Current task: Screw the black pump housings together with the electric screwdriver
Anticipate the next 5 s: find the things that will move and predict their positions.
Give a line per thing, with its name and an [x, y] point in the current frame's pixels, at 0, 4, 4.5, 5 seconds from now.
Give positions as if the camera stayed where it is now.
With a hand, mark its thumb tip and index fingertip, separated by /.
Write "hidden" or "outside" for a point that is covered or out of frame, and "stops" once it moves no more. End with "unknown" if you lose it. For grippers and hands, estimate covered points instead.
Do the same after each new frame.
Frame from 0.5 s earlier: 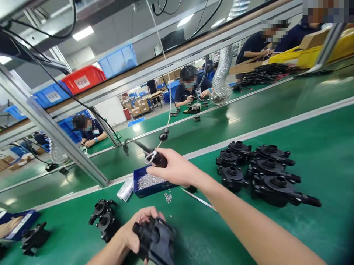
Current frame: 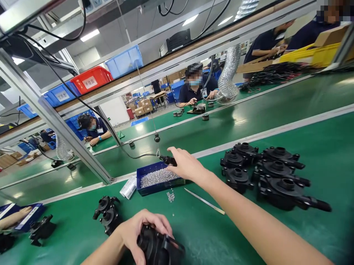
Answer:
black electric screwdriver: [178, 169] [184, 164] stops
black pump housing: [159, 247] [170, 233] stops
left hand: outside/[167, 236] [168, 220]/[162, 228] [166, 217]/[166, 222] [173, 231]/[167, 223]

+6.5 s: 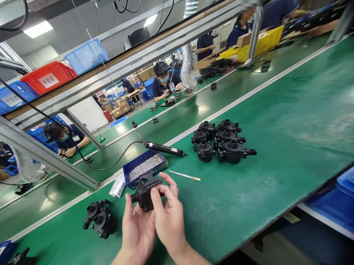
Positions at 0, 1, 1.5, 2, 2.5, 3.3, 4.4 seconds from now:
black pump housing: [147, 192] [148, 190] [149, 191] [147, 190] [148, 191] [146, 194] [155, 209]
left hand: [131, 193]/[148, 187] [130, 194]/[145, 189] [131, 196]/[143, 189] [129, 195]/[140, 188] [131, 196]/[141, 190] [137, 200]/[137, 190] [155, 193]/[153, 197]
right hand: [155, 188]/[150, 193] [147, 195]/[146, 194] [149, 195]/[149, 194] [150, 196]/[148, 195] [152, 197]/[150, 194] [158, 197]/[152, 196] [152, 155]/[152, 149]

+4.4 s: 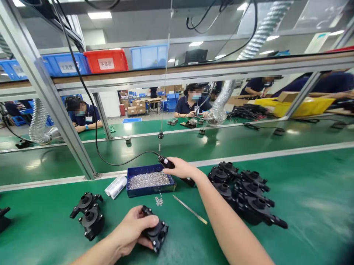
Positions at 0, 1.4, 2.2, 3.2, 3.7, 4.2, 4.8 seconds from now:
black electric screwdriver: [177, 171] [151, 181] [151, 182] [152, 193] [147, 202] [148, 192] [176, 161]
black pump housing: [154, 230] [158, 230] [157, 232] hidden hidden [149, 217] [187, 255]
left hand: [161, 214]/[153, 215] [160, 219]/[155, 212] [161, 221]/[155, 213] unknown
right hand: [165, 169]/[167, 162] [134, 177]/[140, 172] [136, 178]/[142, 175] [122, 208]/[135, 190] [122, 211]/[127, 199] [129, 186]/[137, 183] [166, 156]/[168, 154]

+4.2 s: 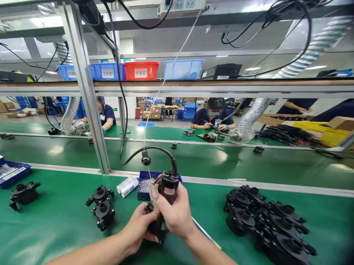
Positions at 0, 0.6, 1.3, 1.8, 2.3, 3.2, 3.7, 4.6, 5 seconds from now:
black electric screwdriver: [166, 199] [192, 174] [192, 183] [193, 187] [193, 188] [195, 191] stops
black pump housing: [157, 225] outside outside outside outside stops
roll of silver labels: [127, 186] [127, 186] [127, 186] [127, 186] [130, 184] [146, 231] [162, 224] [160, 230] [161, 229]
left hand: [162, 208]/[159, 209] outside/[194, 258] outside/[199, 259] outside/[194, 249] [130, 194]/[130, 185] [132, 237]/[150, 216] [160, 241]/[162, 212] [158, 213]/[155, 217] [158, 213]/[156, 217]
right hand: [151, 189]/[156, 188] [182, 166]/[184, 166] [179, 170]/[180, 169] [182, 166]/[186, 157] [164, 183]/[161, 182] [171, 230]/[172, 240] [171, 221]/[167, 216] [169, 217]/[166, 217] [176, 212]/[173, 215]

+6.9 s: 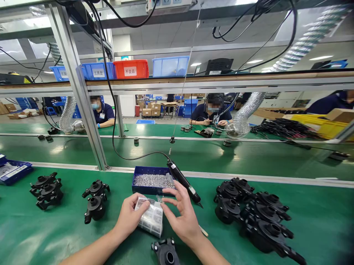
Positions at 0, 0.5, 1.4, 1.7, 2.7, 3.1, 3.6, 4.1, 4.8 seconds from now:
black pump housing: [166, 254] [166, 254] [166, 254] [166, 254] [172, 256] [170, 255] [168, 254] [168, 254] outside
roll of silver labels: [150, 216] [154, 218] [153, 221] [140, 208] [132, 228] stops
small silver label: hidden hidden hidden [162, 201] outside outside outside outside outside
small silver label: hidden hidden hidden [167, 183] [176, 226] [176, 227] [175, 224] [180, 227] hidden
small silver label: hidden hidden [171, 177] [182, 174] [198, 214] [196, 214] [194, 213] [199, 219] [209, 220]
left hand: [151, 202]/[147, 205] [148, 199]/[146, 208] [148, 203]/[149, 201] [133, 192]/[139, 190] [170, 258]/[166, 210] [168, 250]/[162, 209] [167, 251]/[162, 210] [166, 250]/[163, 211] outside/[170, 227]
right hand: [165, 203]/[172, 183] [162, 208]/[160, 194] [160, 206]/[172, 181] [174, 194]/[183, 176] [181, 256]/[202, 220] [177, 256]/[199, 222] [177, 252]/[197, 220] [180, 261]/[193, 236] outside/[212, 228]

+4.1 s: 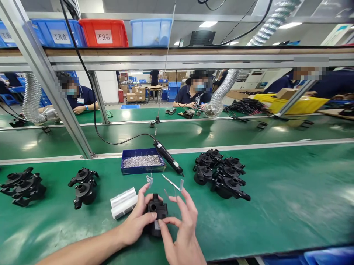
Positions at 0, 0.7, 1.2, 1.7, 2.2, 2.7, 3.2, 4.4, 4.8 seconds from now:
black pump housing: [157, 216] [158, 224] [157, 201] stops
black pump housing: [229, 188] [229, 188] [232, 202] [205, 216] [209, 219] [209, 218] [209, 218] [180, 196] [180, 196]
black pump housing: [203, 175] [203, 175] [203, 175] [203, 175] [203, 175] [203, 175] [203, 175] [207, 179] [221, 249]
small silver label: [158, 225] [158, 239] hidden hidden hidden hidden hidden hidden hidden
small silver label: [166, 194] hidden hidden [234, 230] [216, 232] [214, 230] [214, 230] hidden hidden
small silver label: hidden hidden hidden hidden hidden hidden hidden [223, 214] [230, 231]
small silver label: [181, 184] [189, 184] [223, 190] [270, 199] [236, 187] [236, 189] [228, 198] [227, 151] [251, 188]
left hand: [156, 213]/[152, 185] [156, 234]/[158, 196] [177, 253]/[184, 230] [206, 217]/[196, 192] [209, 217]/[195, 192] [209, 218]/[194, 192] [209, 218]/[196, 194] [192, 229]/[225, 219] [205, 253]/[230, 235]
right hand: [167, 218]/[177, 198] [165, 228]/[192, 190] [231, 187]/[256, 169] [254, 225]/[272, 203] [221, 222]/[237, 192] [223, 221]/[238, 194] [222, 228]/[241, 211] [210, 170]/[225, 152] [232, 216]/[253, 194]

